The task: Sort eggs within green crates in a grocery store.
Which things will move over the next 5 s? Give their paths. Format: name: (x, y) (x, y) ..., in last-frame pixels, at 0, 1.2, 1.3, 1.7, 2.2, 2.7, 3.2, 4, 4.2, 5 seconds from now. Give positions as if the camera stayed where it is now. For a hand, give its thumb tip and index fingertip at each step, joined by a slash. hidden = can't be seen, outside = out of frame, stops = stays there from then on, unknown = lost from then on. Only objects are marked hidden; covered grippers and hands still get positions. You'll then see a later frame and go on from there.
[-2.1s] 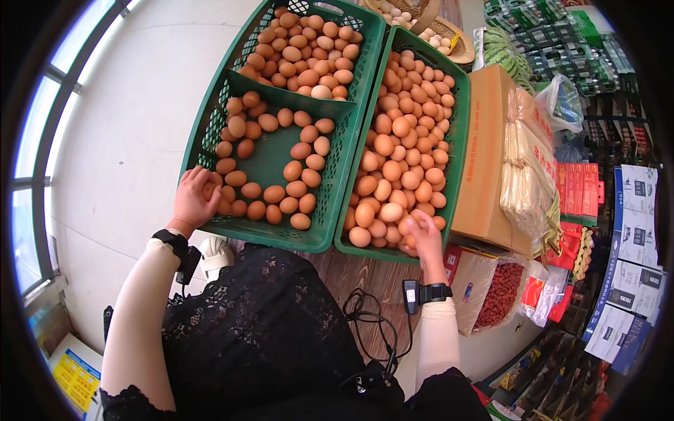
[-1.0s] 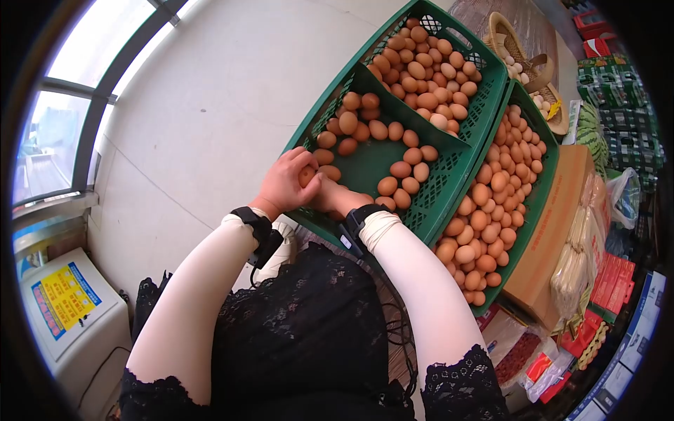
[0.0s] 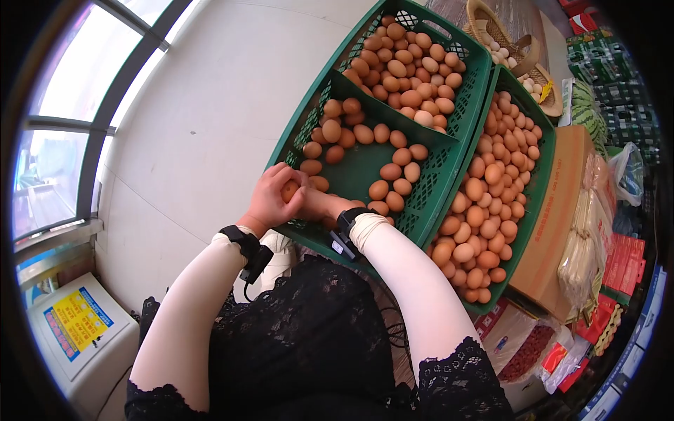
brown egg: hidden (463, 226) (489, 258) (474, 273) (477, 260) (477, 260) hidden hidden hidden hidden
brown egg: (355, 209) (355, 209) (355, 209) (355, 209) (355, 209) (355, 209) (354, 209) (346, 190) (416, 177) hidden
brown egg: (378, 189) (378, 189) (378, 189) (378, 189) (378, 189) (378, 189) (372, 185) (360, 177) (429, 167) (525, 226)
right hand: (286, 210)/(282, 196) (454, 227)/(450, 215) (476, 260)/(483, 246) (446, 287)/(462, 271) (498, 271)/(508, 264) (499, 227)/(511, 214) (352, 200)/(374, 178) (341, 202)/(347, 178) (401, 188)/(422, 162) (531, 207)/(527, 204)

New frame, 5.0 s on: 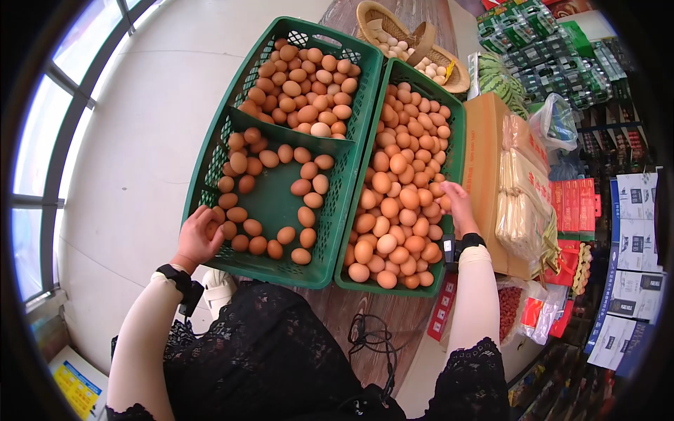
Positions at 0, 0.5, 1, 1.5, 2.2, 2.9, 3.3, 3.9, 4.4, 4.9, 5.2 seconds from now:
brown egg: (300, 187) (300, 187) (300, 187) (296, 188) (290, 190) (372, 130) (382, 139) hidden hidden hidden hidden
right hand: (444, 183)/(441, 181) (436, 191)/(446, 193) (276, 156)/(296, 144) (295, 196)/(296, 173) (289, 197)/(289, 176) (352, 138)/(367, 120) (378, 148)/(378, 130) (392, 125)/(403, 121) (352, 115)/(366, 100) (287, 224)/(300, 200) (291, 220)/(294, 204)

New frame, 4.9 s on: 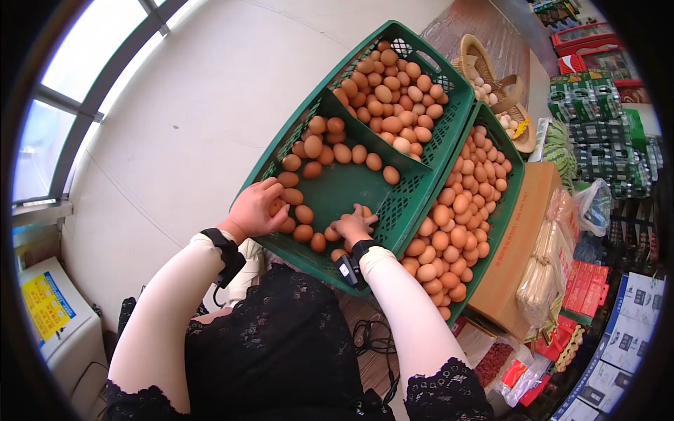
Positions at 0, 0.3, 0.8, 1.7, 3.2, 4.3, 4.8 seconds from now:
brown egg: (333, 233) (333, 233) (386, 215) (471, 186) hidden hidden hidden
brown egg: (303, 233) (303, 233) (303, 233) (303, 233) (303, 233) (298, 236) (429, 239)
right hand: (335, 223)/(354, 203) (339, 220)/(347, 206) (326, 233)/(325, 225) (464, 186)/(474, 176) (333, 239)/(340, 222) (298, 238)/(298, 227) (419, 250)/(435, 224)

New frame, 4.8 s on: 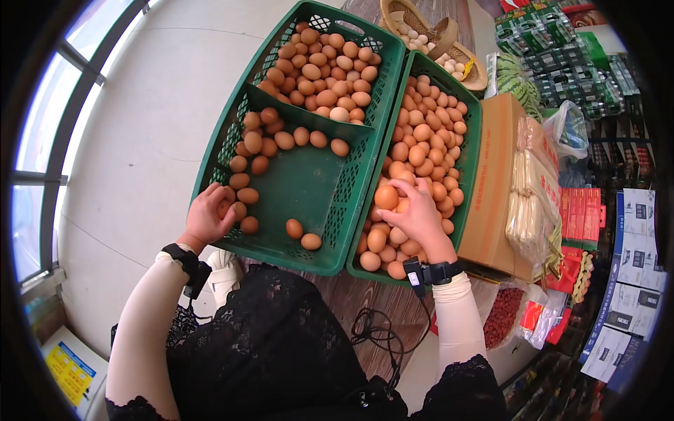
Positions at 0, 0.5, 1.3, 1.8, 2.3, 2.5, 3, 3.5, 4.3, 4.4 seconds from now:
brown egg: (386, 197) (380, 221) stops
brown egg: (311, 241) (311, 241) (311, 241) hidden hidden hidden (437, 166) hidden hidden hidden
right hand: (381, 211)/(391, 180) (386, 228)/(391, 207) (287, 192)/(296, 178) (282, 229)/(288, 234) (302, 237)/(303, 233) (307, 241)/(308, 237) (434, 167)/(437, 152) (444, 152)/(456, 148) (430, 122)/(439, 117) (388, 114)/(393, 108)

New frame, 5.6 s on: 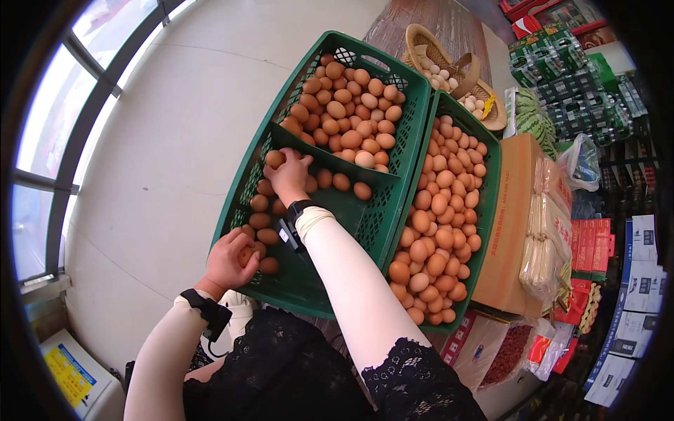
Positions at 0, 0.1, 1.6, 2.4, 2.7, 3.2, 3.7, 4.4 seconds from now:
brown egg: (307, 181) (307, 181) (307, 181) (307, 181) (305, 181) (304, 184) (352, 231) (453, 250)
brown egg: (324, 178) (324, 178) (324, 178) (324, 178) (331, 187) (347, 206) (368, 233) hidden
right hand: (272, 168)/(285, 148) (273, 169)/(289, 152) (479, 208)/(483, 208) (441, 163)/(448, 154) (299, 179)/(317, 164) (300, 193)/(310, 171) (342, 243)/(359, 219) (461, 248)/(466, 245)

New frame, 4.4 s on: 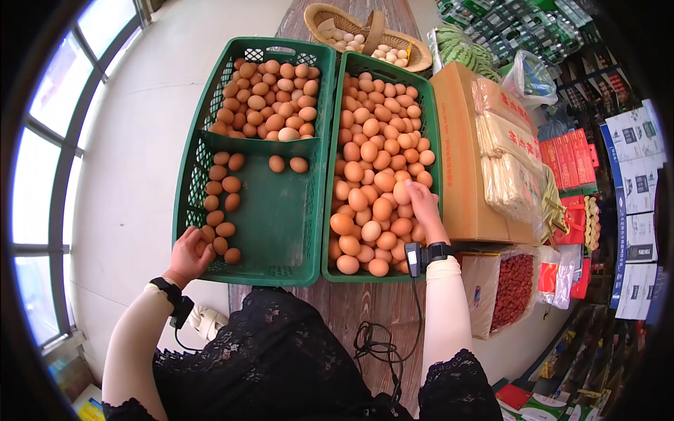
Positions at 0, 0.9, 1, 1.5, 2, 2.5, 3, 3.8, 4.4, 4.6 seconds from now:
brown egg: (201, 248) (185, 219) (190, 222) (195, 223) (194, 221) (193, 220) (194, 219) (188, 217) stops
brown egg: (277, 163) (277, 163) (277, 163) (277, 163) (273, 162) (341, 158) hidden hidden hidden hidden
brown egg: (299, 164) (299, 164) (299, 164) (296, 163) (299, 167) (368, 162) (424, 192) hidden hidden hidden
left hand: (209, 244)/(204, 240) (194, 215)/(192, 208) (198, 220)/(196, 214) (201, 222)/(196, 215) (203, 218)/(199, 212) (202, 218)/(199, 212) (201, 217)/(198, 212) (196, 216)/(192, 209) (191, 210)/(189, 206) (192, 212)/(190, 206)
right hand: (404, 186)/(412, 183) (317, 144)/(329, 138) (274, 143)/(290, 133) (269, 158)/(294, 150) (263, 167)/(282, 158) (326, 164)/(345, 148) (416, 176)/(417, 183) (425, 164)/(432, 167) (204, 213)/(222, 195) (205, 223)/(222, 205)

